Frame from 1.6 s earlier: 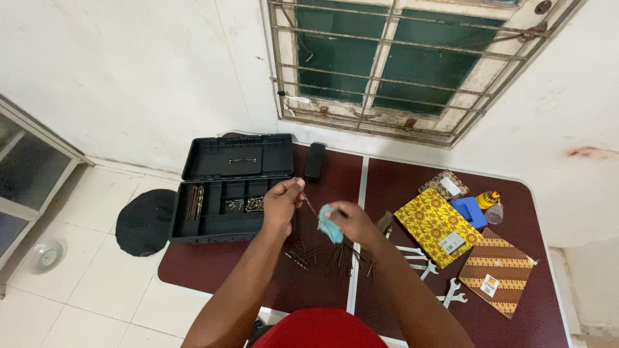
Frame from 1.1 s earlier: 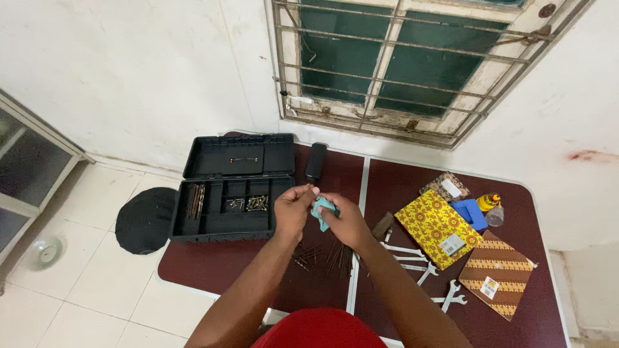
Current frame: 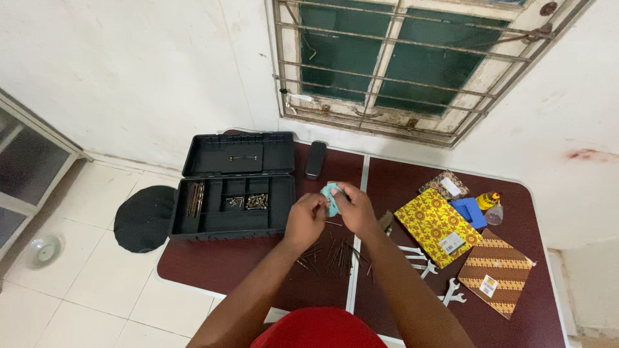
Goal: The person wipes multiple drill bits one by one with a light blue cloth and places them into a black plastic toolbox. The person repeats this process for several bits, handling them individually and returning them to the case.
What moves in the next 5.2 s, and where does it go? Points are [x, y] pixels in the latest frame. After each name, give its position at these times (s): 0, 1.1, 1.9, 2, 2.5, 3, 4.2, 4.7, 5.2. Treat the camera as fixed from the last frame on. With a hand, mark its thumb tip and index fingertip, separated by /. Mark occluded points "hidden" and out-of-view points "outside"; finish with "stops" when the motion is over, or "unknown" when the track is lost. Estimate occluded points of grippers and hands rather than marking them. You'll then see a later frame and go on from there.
light blue cloth: [331, 197] [328, 205] [328, 201] [327, 203] [337, 207] [288, 220] [211, 215] [214, 210] [213, 208]
thin metal drill bit: hidden hidden hidden hidden [306, 201] [279, 208] [189, 194] hidden hidden
left hand: [323, 207]/[326, 201] [320, 194]/[320, 191] [314, 191]/[315, 189] [317, 194]/[317, 193] [290, 186]/[289, 186] [275, 200]/[275, 198] [189, 197]/[189, 200] [195, 197]/[195, 198] [195, 203]/[198, 203]
right hand: [333, 191]/[329, 188] [325, 209]/[327, 195] [329, 206]/[330, 188] [325, 208]/[324, 190] [336, 210]/[338, 200] [286, 223]/[286, 211] [209, 214]/[211, 209] [210, 208]/[213, 204] [209, 205]/[213, 202]

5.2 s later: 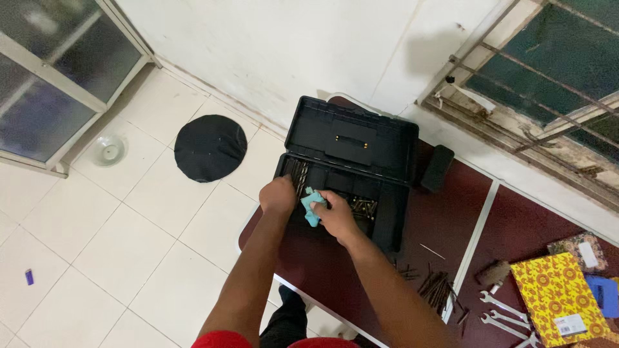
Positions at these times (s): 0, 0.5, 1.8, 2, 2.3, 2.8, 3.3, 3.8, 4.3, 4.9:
light blue cloth: [312, 206] [329, 217] [485, 317] [481, 316] [477, 310] [490, 302] [525, 286] [580, 287] [580, 276] [570, 272]
long dark drill bit: hidden hidden hidden hidden [435, 286] [491, 302] [533, 282] [553, 284] [564, 281] [550, 279]
left hand: [286, 185]/[287, 184] [294, 184]/[290, 173] [389, 293]/[387, 276] [388, 287]/[383, 282] [435, 290]/[430, 283] [491, 318]/[486, 306] [517, 305]/[512, 299] [521, 289]/[527, 292] [547, 292]/[546, 288] [535, 284]/[530, 275]
right hand: [312, 203]/[312, 196] [329, 214]/[329, 205] [498, 316]/[485, 308] [494, 315]/[483, 306] [487, 308]/[476, 298] [498, 298]/[488, 288] [534, 284]/[523, 274] [589, 296]/[574, 274] [584, 286]/[577, 267] [584, 276]/[574, 258]

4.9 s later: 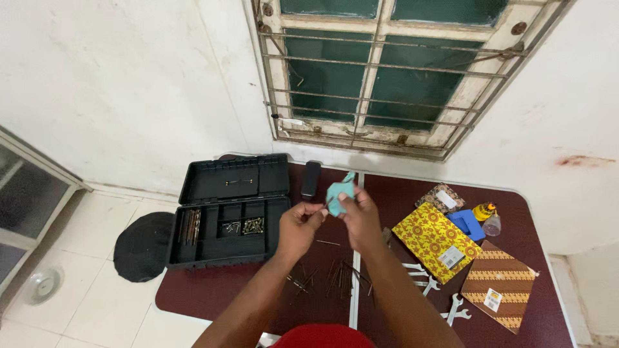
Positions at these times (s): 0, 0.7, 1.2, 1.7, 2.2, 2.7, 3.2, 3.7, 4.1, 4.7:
light blue cloth: [339, 195] [324, 211] [328, 215] [340, 200] [341, 198] [334, 203] [333, 203] [325, 207] [319, 211] [294, 221]
long dark drill bit: [332, 205] [319, 204] [321, 201] [320, 201] [320, 200] [329, 207] [329, 210] [326, 206] [318, 213] [294, 213]
left hand: [324, 211]/[323, 208] [313, 201]/[315, 197] [313, 199]/[316, 193] [312, 199]/[313, 194] [319, 207]/[319, 199] [326, 213]/[324, 204] [322, 219]/[323, 213] [318, 221]/[321, 216] [311, 226]/[313, 221] [291, 232]/[293, 230]
right hand: [342, 193]/[340, 187] [322, 217]/[321, 200] [327, 220]/[324, 206] [342, 203]/[340, 187] [344, 195]/[340, 184] [334, 199]/[332, 194] [337, 196]/[331, 192] [330, 201]/[323, 199] [322, 206]/[315, 206] [295, 215]/[290, 215]

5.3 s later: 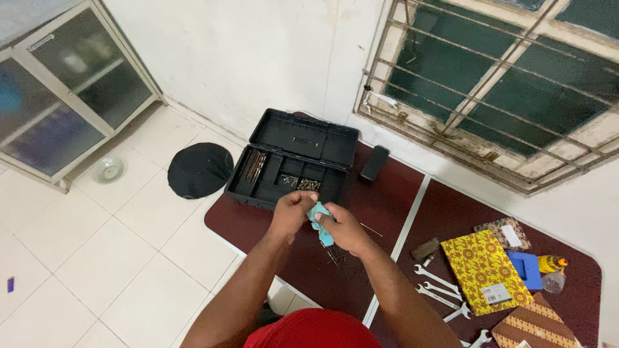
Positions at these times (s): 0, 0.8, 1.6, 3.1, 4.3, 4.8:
light blue cloth: [320, 221] [331, 193] [303, 202] [294, 196] [299, 197] [299, 197]
long dark drill bit: [316, 206] [308, 202] [259, 171] hidden hidden hidden
left hand: [313, 196]/[316, 196] [290, 210]/[293, 211] [261, 175]/[261, 176] [254, 174]/[248, 169] [270, 175]/[266, 171] [253, 170]/[252, 170]
right hand: [317, 215]/[315, 218] [331, 188]/[329, 188] [302, 195]/[301, 196] [293, 188]/[293, 188] [298, 190]/[298, 191] [298, 190]/[298, 192]

